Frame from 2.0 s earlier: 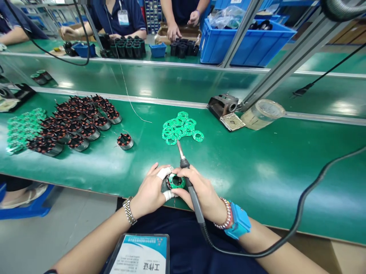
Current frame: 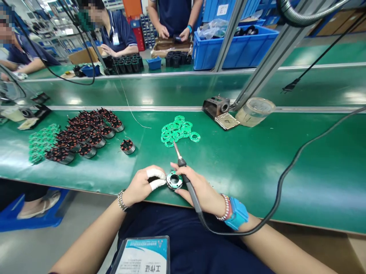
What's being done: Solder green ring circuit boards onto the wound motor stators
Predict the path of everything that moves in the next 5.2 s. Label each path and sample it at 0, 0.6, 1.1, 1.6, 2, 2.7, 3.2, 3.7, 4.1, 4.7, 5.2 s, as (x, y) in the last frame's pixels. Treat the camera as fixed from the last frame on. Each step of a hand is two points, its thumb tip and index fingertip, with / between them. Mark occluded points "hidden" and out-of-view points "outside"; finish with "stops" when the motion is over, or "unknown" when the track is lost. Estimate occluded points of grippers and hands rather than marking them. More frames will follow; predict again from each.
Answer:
soldering iron: (189, 186) (184, 183) (203, 187) (214, 193) (213, 193) (193, 182) (196, 186) (195, 187) (185, 182) (213, 190) (220, 190)
left hand: (166, 180)/(166, 181) (173, 175)/(169, 177) (171, 174)/(167, 174) (170, 175)/(167, 174) (170, 175)/(167, 174) (171, 173)/(168, 174) (172, 191)/(175, 190) (173, 180)/(170, 181) stops
right hand: (178, 188)/(175, 175) (174, 173)/(166, 174) (185, 180)/(183, 179) (196, 184)/(186, 182) (195, 185)/(185, 183) (178, 181)/(173, 172) (179, 182)/(175, 171) (178, 181)/(174, 172) (172, 174)/(166, 170) (195, 184)/(187, 175) (197, 184)/(190, 185)

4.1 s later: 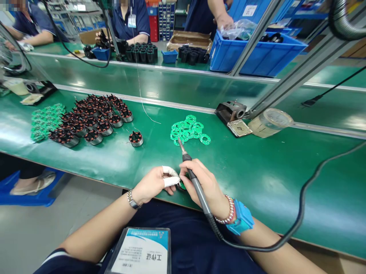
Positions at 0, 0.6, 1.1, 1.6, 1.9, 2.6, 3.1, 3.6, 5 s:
soldering iron: (197, 185) (230, 198) (237, 199) (234, 193) (205, 188) (204, 195) (198, 189) (227, 200) (202, 194)
right hand: (183, 175)/(178, 170) (208, 188)/(202, 179) (210, 189)/(203, 189) (211, 186)/(204, 179) (192, 186)/(183, 179) (186, 187)/(186, 175) (185, 178)/(181, 176) (205, 190)/(197, 179) (183, 191)/(186, 175)

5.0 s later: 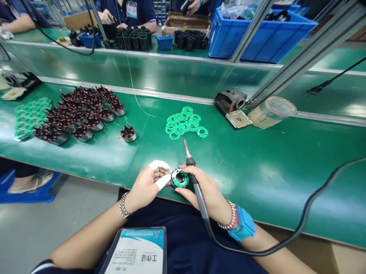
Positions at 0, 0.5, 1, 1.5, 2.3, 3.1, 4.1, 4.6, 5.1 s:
soldering iron: (198, 190) (197, 187) (196, 188) (204, 189) (202, 188) (205, 187) (225, 150) (213, 137) (202, 184)
wound motor stator: (180, 180) (179, 179) (179, 178) (183, 180) (183, 178) (186, 179) (153, 130) (148, 121) (148, 121)
green ring circuit board: (180, 177) (180, 177) (180, 176) (185, 177) (184, 177) (187, 178) (153, 125) (147, 117) (147, 117)
wound motor stator: (129, 134) (129, 134) (129, 134) (129, 134) (129, 134) (129, 134) (129, 134) (127, 139) (154, 163)
green ring circuit board: (202, 132) (202, 132) (202, 132) (202, 132) (202, 132) (202, 132) (202, 132) (205, 131) (188, 174)
left hand: (173, 177)/(170, 171) (164, 177)/(169, 173) (166, 181)/(171, 177) (169, 181)/(174, 168) (171, 185)/(178, 177) (174, 177)/(180, 174) (156, 133)/(153, 115) (132, 142)/(129, 130) (137, 180)/(129, 149)
right hand: (178, 187)/(181, 171) (178, 185)/(179, 170) (179, 184)/(180, 171) (186, 184)/(186, 166) (183, 183)/(185, 167) (186, 185)/(187, 169) (210, 147)/(214, 135) (206, 135)/(203, 127) (192, 179)/(187, 172)

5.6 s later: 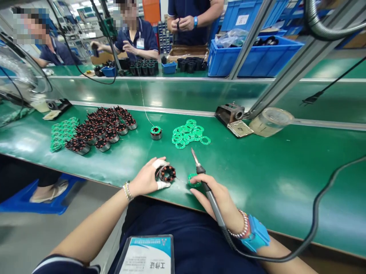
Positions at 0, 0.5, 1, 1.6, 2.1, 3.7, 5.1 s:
soldering iron: (210, 195) (217, 194) (217, 196) (238, 195) (237, 195) (309, 140) (266, 174)
wound motor stator: (166, 174) (179, 187) (180, 184) (180, 181) (180, 180) (179, 180) (176, 179)
left hand: (170, 183)/(170, 164) (183, 197)/(179, 175) (179, 189)/(186, 177) (178, 187)/(184, 174) (179, 187)/(184, 172) (177, 186)/(182, 173) (177, 188)/(179, 171)
right hand: (194, 187)/(192, 180) (199, 183)/(199, 174) (205, 185)/(200, 181) (217, 186)/(210, 186) (215, 187)/(209, 186) (284, 129)/(282, 122) (241, 163)/(233, 156)

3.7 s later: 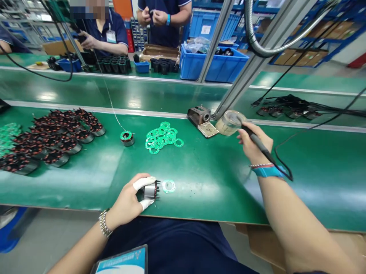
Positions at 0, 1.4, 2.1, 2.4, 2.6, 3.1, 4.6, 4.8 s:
soldering iron: (254, 139) (226, 173) (196, 193) (187, 189) (176, 193) (173, 194) (194, 208) (189, 206)
green ring circuit board: (169, 186) (169, 186) (176, 185) (173, 182) (161, 189) (163, 189) (162, 186) (160, 186)
left hand: (150, 195)/(155, 180) (151, 197)/(152, 179) (163, 198)/(159, 175) (161, 196)/(156, 173) (160, 196)/(157, 178) (162, 195)/(159, 181) (161, 193)/(159, 177) (160, 194)/(157, 179)
right hand: (238, 131)/(237, 124) (207, 164)/(201, 158) (173, 193)/(181, 175) (167, 188)/(173, 168) (156, 199)/(160, 176) (155, 197)/(156, 181) (179, 195)/(176, 192) (176, 196)/(173, 192)

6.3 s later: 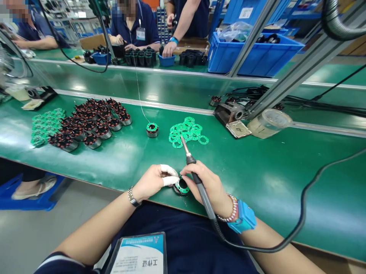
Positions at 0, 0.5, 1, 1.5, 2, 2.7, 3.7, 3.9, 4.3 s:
soldering iron: (201, 189) (198, 194) (232, 206) (232, 202) (235, 201) (203, 191) (200, 197) (216, 199) (235, 204)
left hand: (180, 180)/(177, 180) (180, 178)/(176, 179) (179, 178)/(175, 177) (179, 177)/(174, 178) (179, 177)/(175, 177) (177, 188)/(178, 188) (179, 179)/(177, 185) stops
right hand: (186, 176)/(184, 173) (186, 179)/(183, 175) (212, 195)/(202, 190) (207, 189)/(199, 187) (208, 188)/(202, 186) (186, 189)/(181, 177) (184, 187)/(179, 181) (197, 185)/(192, 183) (209, 192)/(199, 190)

